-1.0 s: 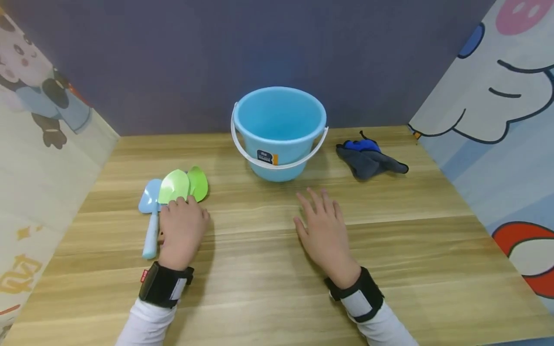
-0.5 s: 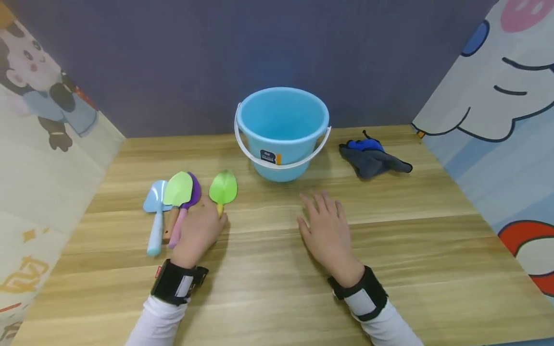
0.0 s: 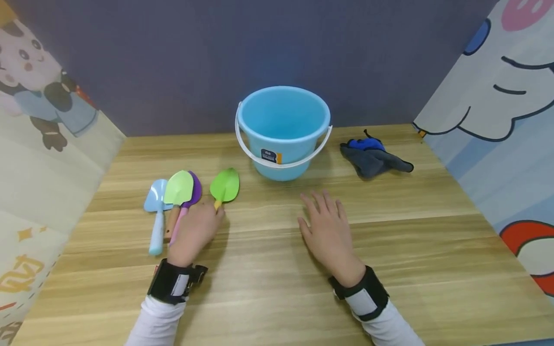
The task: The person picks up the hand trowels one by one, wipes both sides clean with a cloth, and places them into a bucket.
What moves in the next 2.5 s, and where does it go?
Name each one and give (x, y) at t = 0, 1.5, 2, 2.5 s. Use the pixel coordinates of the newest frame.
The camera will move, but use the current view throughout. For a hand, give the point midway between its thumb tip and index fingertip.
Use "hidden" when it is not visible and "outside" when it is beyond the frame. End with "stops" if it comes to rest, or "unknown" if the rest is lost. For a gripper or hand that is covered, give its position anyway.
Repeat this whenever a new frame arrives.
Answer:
green trowel with yellow handle: (222, 195) (218, 140) (253, 113) (266, 116)
left hand: (217, 214) (214, 169) (242, 140) (255, 143)

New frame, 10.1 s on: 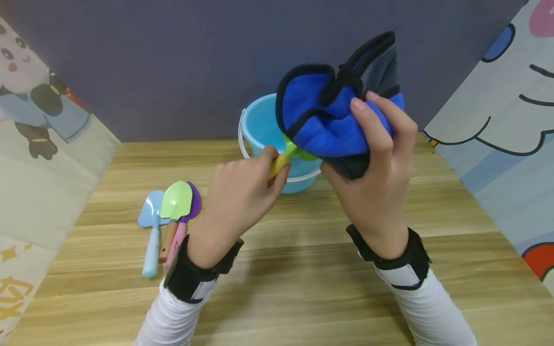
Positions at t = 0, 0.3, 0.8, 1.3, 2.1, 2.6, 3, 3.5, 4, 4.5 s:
green trowel with yellow handle: (291, 151) (274, 166) (280, 164) (283, 162) stops
blue and gray cloth: (339, 111) (314, 124) (313, 120) (318, 118) (321, 117) (321, 117) (320, 117) (317, 120) stops
right hand: (343, 126) (312, 139) (311, 135) (317, 131) (323, 128) (320, 129) (320, 129) (318, 131) stops

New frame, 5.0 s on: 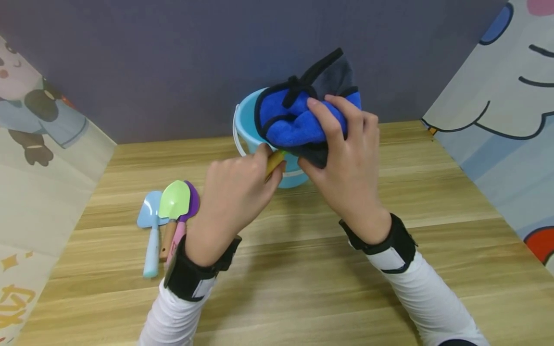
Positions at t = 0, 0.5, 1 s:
green trowel with yellow handle: (279, 157) (287, 151) (290, 150)

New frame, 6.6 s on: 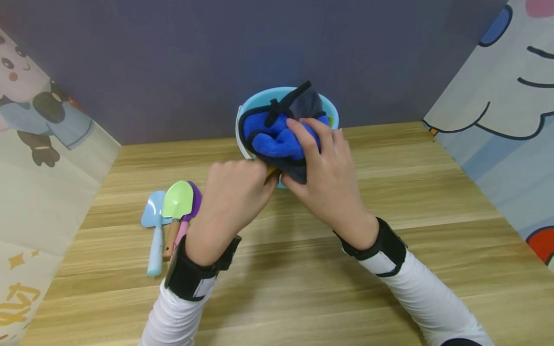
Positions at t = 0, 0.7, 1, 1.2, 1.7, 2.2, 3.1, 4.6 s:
green trowel with yellow handle: (271, 171) (270, 172) (270, 172) (271, 170) (277, 164) (280, 160) (287, 153) (280, 160)
blue and gray cloth: (283, 134) (283, 135) (283, 134) (283, 132) (291, 124) (297, 120) (310, 114) (297, 122)
left hand: (267, 178) (267, 179) (267, 179) (268, 178) (274, 172) (275, 169) (274, 173) (269, 176)
right hand: (289, 145) (286, 147) (287, 147) (288, 144) (294, 137) (301, 132) (314, 122) (301, 132)

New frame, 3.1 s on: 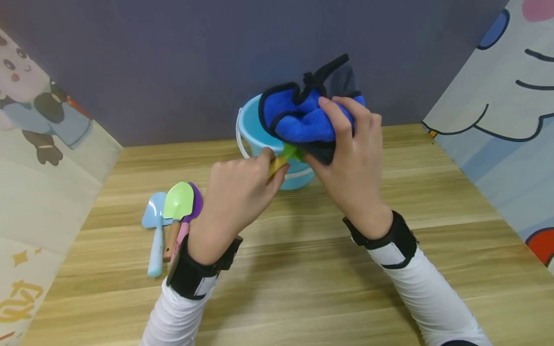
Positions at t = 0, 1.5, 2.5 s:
blue and gray cloth: (313, 114) (300, 122) (319, 112)
right hand: (317, 122) (304, 132) (324, 117)

